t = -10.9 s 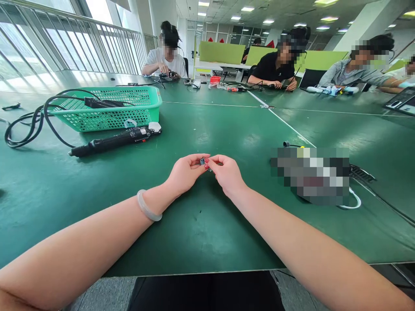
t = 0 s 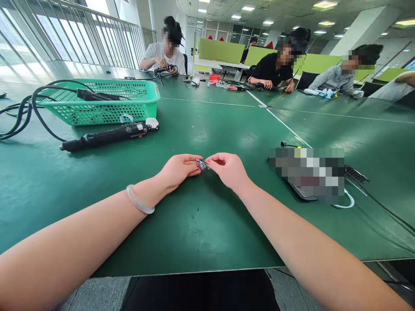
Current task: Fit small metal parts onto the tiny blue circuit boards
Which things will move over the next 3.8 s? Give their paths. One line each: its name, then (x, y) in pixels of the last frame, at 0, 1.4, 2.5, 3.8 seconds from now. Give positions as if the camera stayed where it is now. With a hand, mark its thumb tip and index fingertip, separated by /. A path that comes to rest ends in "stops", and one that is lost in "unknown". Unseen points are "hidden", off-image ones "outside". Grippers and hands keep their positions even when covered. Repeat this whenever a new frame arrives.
tiny blue circuit board: (202, 164) (195, 155) (198, 158) (204, 166)
left hand: (203, 163)/(204, 160) (192, 155)/(193, 154) (197, 157)/(197, 157) (204, 162)/(203, 166)
right hand: (207, 161)/(206, 164) (206, 167)/(202, 167) (214, 166)/(211, 168) (208, 166)/(207, 167)

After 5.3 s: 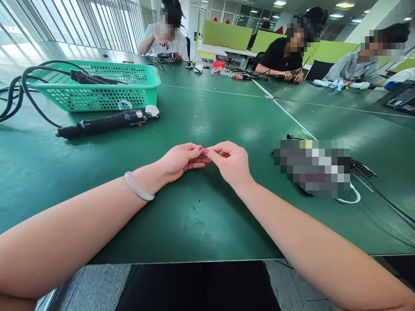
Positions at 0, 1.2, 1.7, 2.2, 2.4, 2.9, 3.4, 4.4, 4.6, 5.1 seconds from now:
small metal part: hidden (212, 159) (212, 159) (212, 159) (212, 159) (211, 155) (208, 151) hidden hidden (218, 158)
left hand: (205, 149)/(205, 154) (205, 148)/(203, 152) (203, 147)/(203, 151) (201, 149)/(203, 149) (198, 147)/(201, 145) (200, 151)/(203, 146) (204, 156)/(205, 149) stops
right hand: (207, 149)/(206, 153) (207, 147)/(208, 151) (206, 149)/(206, 152) (211, 148)/(206, 148) (214, 153)/(210, 146) (217, 152)/(213, 157) (212, 150)/(207, 152) (220, 150)/(214, 150) (224, 154)/(216, 157) (225, 156)/(223, 161)

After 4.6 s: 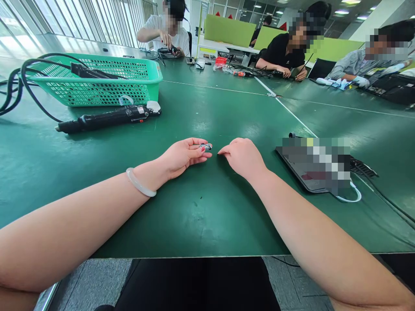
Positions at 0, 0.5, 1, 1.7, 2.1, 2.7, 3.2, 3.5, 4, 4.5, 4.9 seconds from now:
tiny blue circuit board: (206, 147) (207, 148) (209, 152) (209, 152) (208, 151) (205, 152) (152, 152) (122, 151) hidden hidden hidden
tiny blue circuit board: hidden hidden hidden hidden hidden hidden hidden hidden (122, 147) (150, 148) (172, 148)
left hand: (206, 149)/(207, 144) (207, 151)/(207, 146) (211, 157)/(209, 150) (211, 155)/(209, 149) (208, 154)/(209, 143) (206, 150)/(213, 147) (149, 144)/(151, 142) (126, 148)/(118, 139) (128, 152)/(121, 147) (182, 145)/(182, 145) (201, 139)/(203, 139)
right hand: (226, 151)/(218, 154) (226, 153)/(225, 158) (218, 148)/(215, 155) (215, 152)/(213, 151) (213, 154)/(211, 151) (203, 156)/(205, 154) (208, 150)/(211, 150) (211, 148)/(213, 148) (218, 146)/(214, 150) (215, 149)/(211, 152) (216, 157)/(207, 157)

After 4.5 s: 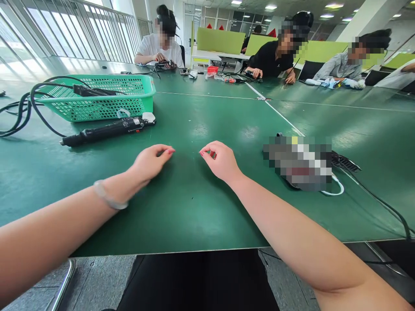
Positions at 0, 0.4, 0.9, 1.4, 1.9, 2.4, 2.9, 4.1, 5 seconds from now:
tiny blue circuit board: (144, 156) (164, 155) (190, 153) (196, 157) (197, 157) (195, 153) (197, 155) (191, 153) (192, 154)
left hand: (173, 151)/(173, 152) (189, 145)/(192, 145) (190, 155)/(195, 148) (200, 165)/(202, 153) (202, 164)/(204, 153) (201, 157)/(201, 147) (201, 162)/(203, 148) (193, 153)/(194, 150) (195, 159)/(194, 152)
right hand: (203, 154)/(200, 157) (206, 161)/(197, 161) (204, 169)/(202, 169) (200, 155)/(202, 157) (201, 155)/(203, 161) (202, 155)/(199, 157) (203, 155)/(200, 157) (207, 165)/(207, 168) (208, 168)/(210, 172)

